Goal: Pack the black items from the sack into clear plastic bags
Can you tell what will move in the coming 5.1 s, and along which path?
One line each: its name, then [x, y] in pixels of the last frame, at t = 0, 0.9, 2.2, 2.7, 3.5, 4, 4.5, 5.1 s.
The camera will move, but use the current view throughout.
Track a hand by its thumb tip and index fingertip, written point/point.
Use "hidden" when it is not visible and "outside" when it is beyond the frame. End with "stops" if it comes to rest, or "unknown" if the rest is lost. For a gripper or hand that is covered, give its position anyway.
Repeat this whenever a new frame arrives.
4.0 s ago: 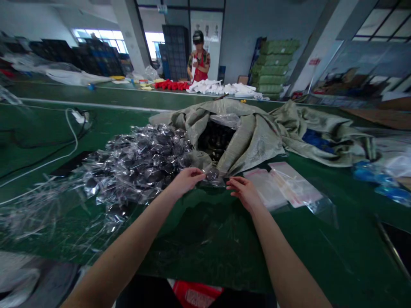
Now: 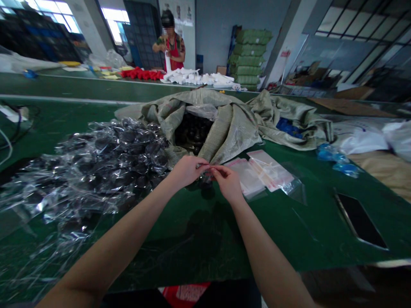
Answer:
round black item: [206, 184] [206, 184] [206, 184] [206, 184] [206, 184] [208, 183] [214, 184] [216, 185]
small clear plastic bag: [207, 175] [215, 169] [212, 175] [217, 170] [202, 169] [195, 166] [207, 172] [205, 176]
left hand: [208, 167]/[210, 168] [210, 166]/[212, 167] [215, 169]/[209, 171] [212, 168]/[210, 170] [190, 153]/[188, 158] [191, 156]/[189, 156] [204, 168]/[202, 173] [204, 173]/[201, 176]
right hand: [211, 170]/[210, 169] [228, 160]/[224, 165] [214, 171]/[215, 171] [222, 169]/[223, 172] [217, 174]/[211, 173] [213, 190]/[208, 180] [216, 190]/[212, 180] [217, 190]/[212, 181]

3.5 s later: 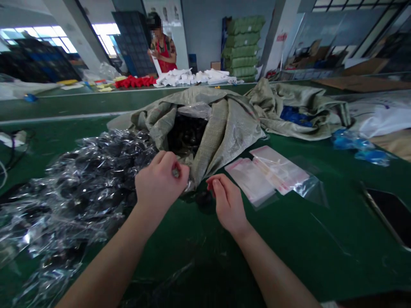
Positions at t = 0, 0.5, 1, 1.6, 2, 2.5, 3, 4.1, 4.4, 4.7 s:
round black item: [204, 199] [204, 195] [213, 195] [215, 196] [217, 191] [210, 179] [210, 179] [212, 174] [212, 174] [214, 169]
small clear plastic bag: [191, 183] [188, 177] [203, 181] [203, 185] [203, 188] [201, 193] [198, 184] [201, 173] [201, 170] [202, 167]
left hand: [177, 165]/[174, 170] [181, 165]/[180, 165] [199, 177]/[199, 182] [201, 181]/[199, 185] [202, 184]/[198, 187] [203, 184]/[202, 185] [196, 174]/[194, 177] [206, 177]/[204, 178] [207, 176]/[206, 174] [205, 175]/[206, 173]
right hand: [212, 186]/[206, 185] [211, 202]/[205, 191] [216, 201]/[210, 190] [217, 201]/[211, 190] [220, 196]/[212, 185] [213, 180]/[214, 171] [208, 188]/[210, 171] [209, 181]/[214, 174] [209, 181]/[215, 170] [211, 179]/[217, 165]

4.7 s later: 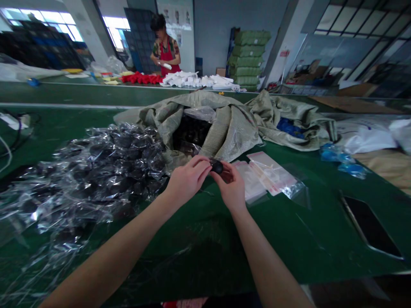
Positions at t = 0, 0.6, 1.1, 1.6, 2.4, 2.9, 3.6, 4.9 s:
round black item: [216, 166] [215, 170] [214, 171] [216, 167] [212, 169] [213, 172] [201, 161] [195, 178]
small clear plastic bag: [206, 163] [204, 171] [207, 167] [209, 163] [201, 165] [210, 169] [202, 159] [197, 173]
left hand: [209, 169]/[209, 168] [207, 169]/[205, 169] [209, 174]/[209, 173] [210, 186]/[207, 191] [205, 171]/[204, 173] [206, 171]/[206, 174] [192, 149]/[193, 156] [192, 162]/[193, 170]
right hand: [213, 174]/[219, 163] [213, 177]/[218, 165] [214, 179]/[213, 167] [217, 176]/[219, 164] [210, 177]/[214, 166] [220, 170]/[221, 164] [211, 145]/[213, 151] [199, 156]/[202, 162]

